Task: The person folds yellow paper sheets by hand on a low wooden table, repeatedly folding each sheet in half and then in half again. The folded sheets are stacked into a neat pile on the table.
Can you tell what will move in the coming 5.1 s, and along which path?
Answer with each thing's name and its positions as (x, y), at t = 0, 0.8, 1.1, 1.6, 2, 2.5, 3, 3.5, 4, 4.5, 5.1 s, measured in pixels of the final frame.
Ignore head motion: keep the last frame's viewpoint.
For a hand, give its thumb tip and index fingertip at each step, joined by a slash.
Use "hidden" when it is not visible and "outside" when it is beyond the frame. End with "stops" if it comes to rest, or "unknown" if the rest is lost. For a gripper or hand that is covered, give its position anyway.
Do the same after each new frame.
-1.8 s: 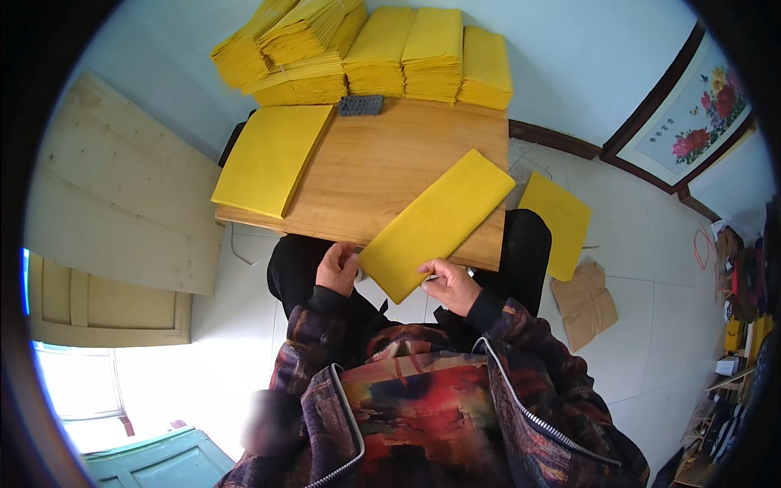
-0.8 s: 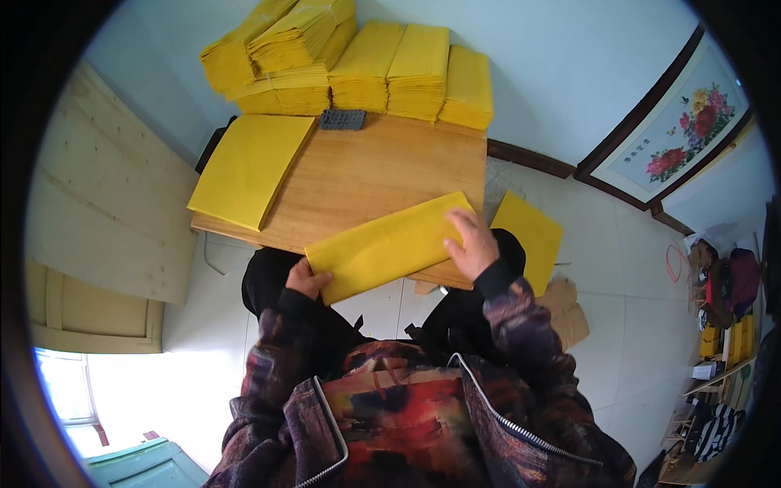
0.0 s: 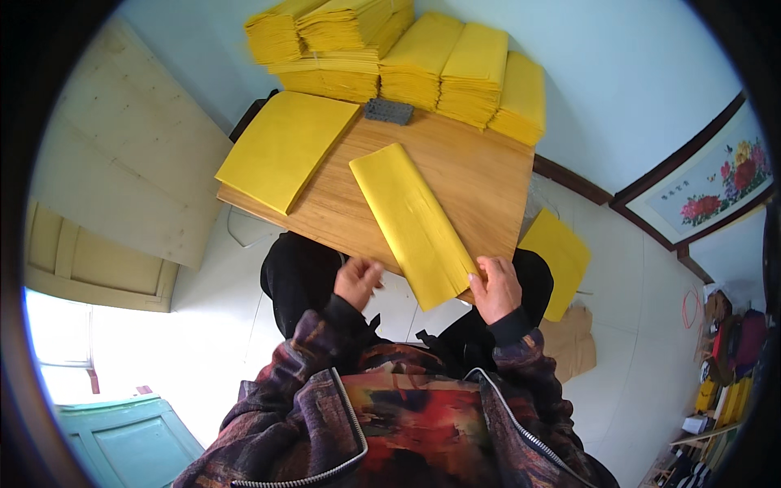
folded yellow paper sheets: (414, 224) (406, 233) (414, 239) (537, 135) (529, 96) (525, 95) (521, 93) (524, 92) (523, 93) (524, 93) (513, 137)
left hand: (382, 266)/(378, 269) (394, 295)/(400, 276) (402, 302)/(408, 281) (513, 184)/(518, 169) (521, 113)/(509, 101) (516, 121)/(507, 104) (509, 129)/(501, 112) (510, 138)/(504, 110) (510, 144)/(500, 117) (512, 144)/(503, 116) (466, 155)/(472, 162)
right hand: (473, 276)/(482, 261) (432, 278)/(441, 278) (432, 272)/(433, 265) (547, 178)/(547, 169) (545, 107)/(542, 105) (534, 111)/(535, 114) (534, 108)/(538, 112) (538, 108)/(540, 113) (537, 108)/(541, 114) (536, 109)/(540, 112) (531, 155)/(529, 152)

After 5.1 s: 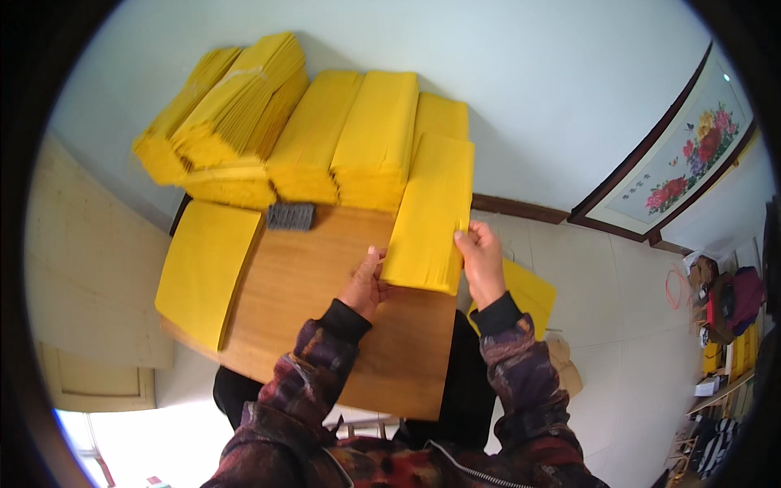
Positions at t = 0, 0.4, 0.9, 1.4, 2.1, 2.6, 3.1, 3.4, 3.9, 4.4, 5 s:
folded yellow paper sheets: (433, 213) (365, 335) (330, 333) (338, 326) (343, 323) (327, 333) (319, 346) (320, 345) (326, 341) (326, 340) (306, 337)
left hand: (380, 254)/(392, 253) (317, 372)/(322, 356) (306, 394)/(297, 378) (306, 393)/(309, 379) (325, 389)/(320, 376) (324, 390)/(315, 380) (281, 377)/(280, 372) (290, 388)/(289, 381) (317, 399)/(313, 388) (321, 397)/(319, 389) (325, 400)/(314, 392)
right hand: (457, 231)/(456, 225) (370, 375)/(371, 371) (403, 348)/(401, 341) (413, 328)/(412, 320) (428, 324)/(426, 318) (377, 329)/(369, 315) (350, 353)/(316, 325) (352, 356)/(316, 325) (349, 347)/(315, 326) (345, 308)/(335, 305) (303, 293)/(299, 285)

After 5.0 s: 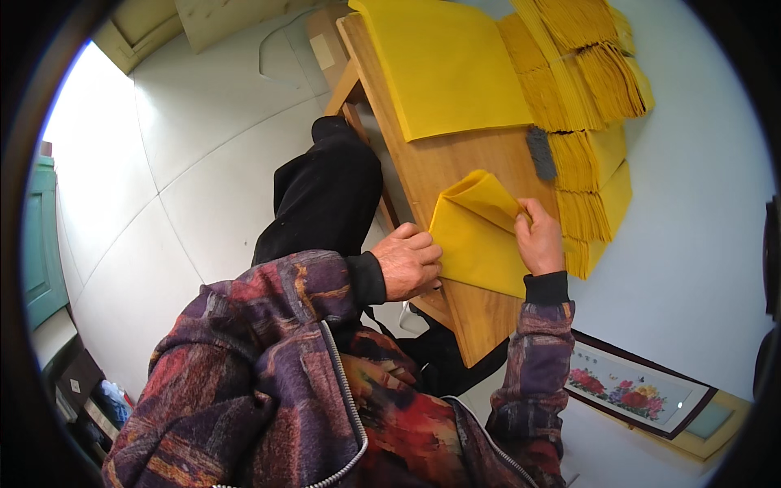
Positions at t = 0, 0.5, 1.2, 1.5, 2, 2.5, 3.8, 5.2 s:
folded yellow paper sheets: (488, 237) (496, 238) (490, 239) (494, 240) (490, 245) (488, 254) (480, 250) (476, 235)
left hand: (429, 286)/(433, 272) (445, 267)/(458, 228) (437, 261)/(450, 224) (436, 257)/(446, 224) (430, 252)/(444, 225) (420, 218)/(435, 202) (429, 233)/(452, 213) (448, 294)/(478, 266)
right hand: (522, 215)/(519, 203) (503, 222)/(514, 195) (516, 218)/(521, 211) (505, 248)/(510, 237) (487, 258)/(495, 246) (503, 281)/(515, 275) (531, 261)/(544, 239) (518, 255)/(524, 229)

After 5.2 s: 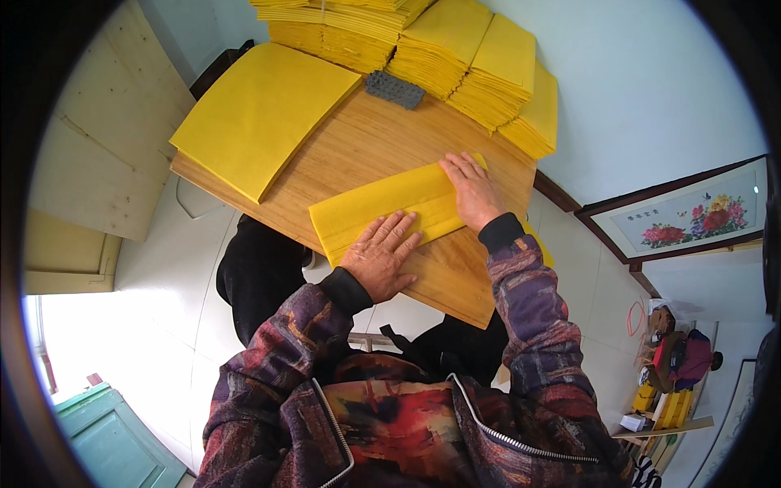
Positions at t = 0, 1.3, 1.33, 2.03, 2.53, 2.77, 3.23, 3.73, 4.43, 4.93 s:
left hand: (412, 277)/(419, 233) (414, 278)/(419, 234) (414, 278)/(419, 234) (409, 275)/(416, 234) (395, 243)/(412, 225) (399, 231)/(413, 211) (398, 219)/(406, 205) (407, 224)/(407, 210) (408, 224)/(413, 203) (419, 245)/(413, 206)
right hand: (462, 187)/(446, 161) (458, 191)/(442, 164) (458, 191)/(442, 164) (476, 216)/(478, 211) (463, 218)/(468, 214) (462, 219)/(467, 212) (461, 219)/(466, 207) (461, 220)/(468, 213) (463, 219)/(471, 208) (468, 219)/(473, 208)

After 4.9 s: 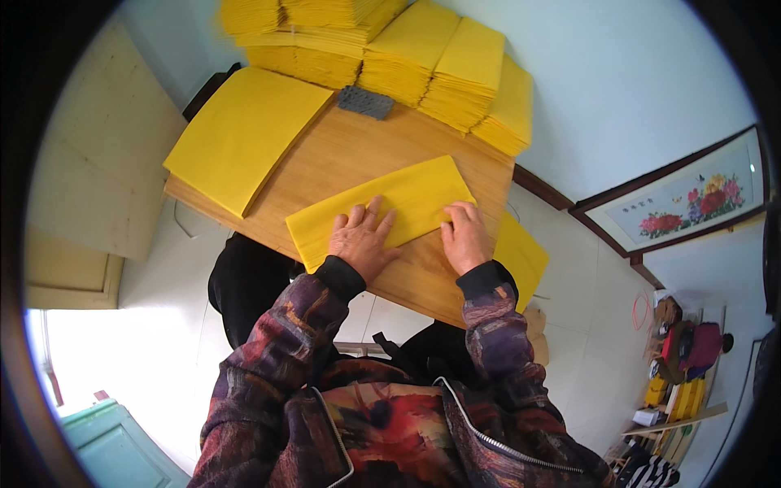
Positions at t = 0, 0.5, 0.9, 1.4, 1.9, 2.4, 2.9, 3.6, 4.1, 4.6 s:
left hand: (397, 250)/(390, 213) (406, 251)/(396, 212) (413, 244)/(398, 209) (369, 246)/(342, 204) (348, 257)/(322, 213) (340, 260)/(315, 214) (344, 255)/(319, 210) unknown
right hand: (445, 221)/(450, 210) (420, 190)/(426, 166) (418, 192)/(426, 165) (421, 190)/(427, 162) (393, 198)/(405, 169) (379, 200)/(399, 167) (390, 192)/(404, 164) (432, 183)/(453, 161) (369, 213)/(385, 177) (408, 201)/(426, 169)

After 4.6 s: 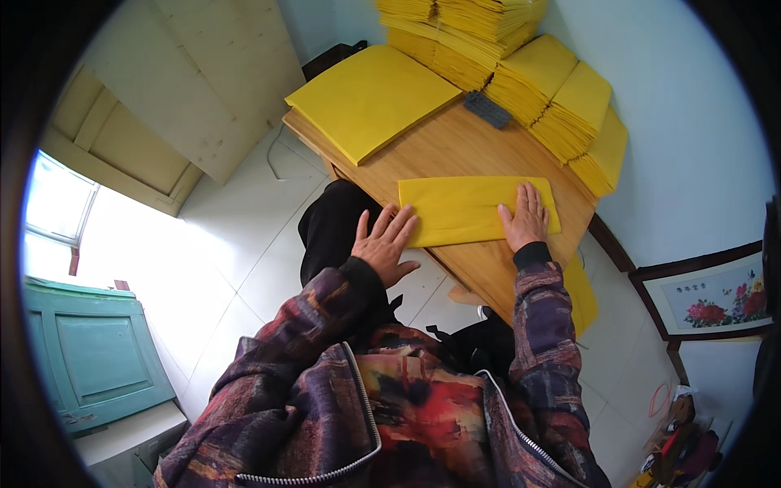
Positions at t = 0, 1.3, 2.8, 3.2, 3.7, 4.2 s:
folded yellow paper sheets: (480, 210) (478, 214) (490, 235) (502, 237) (493, 237) (492, 241)
left hand: (414, 265)/(413, 216) (400, 232)/(402, 201) (464, 280)/(485, 243) (464, 260)/(478, 222) (471, 271)/(491, 232) (417, 324)/(445, 286)
right hand: (501, 207)/(522, 185) (496, 212)/(519, 189) (528, 187)/(547, 175) (523, 282)/(534, 269) (487, 206)/(500, 183) (503, 192)/(522, 171)

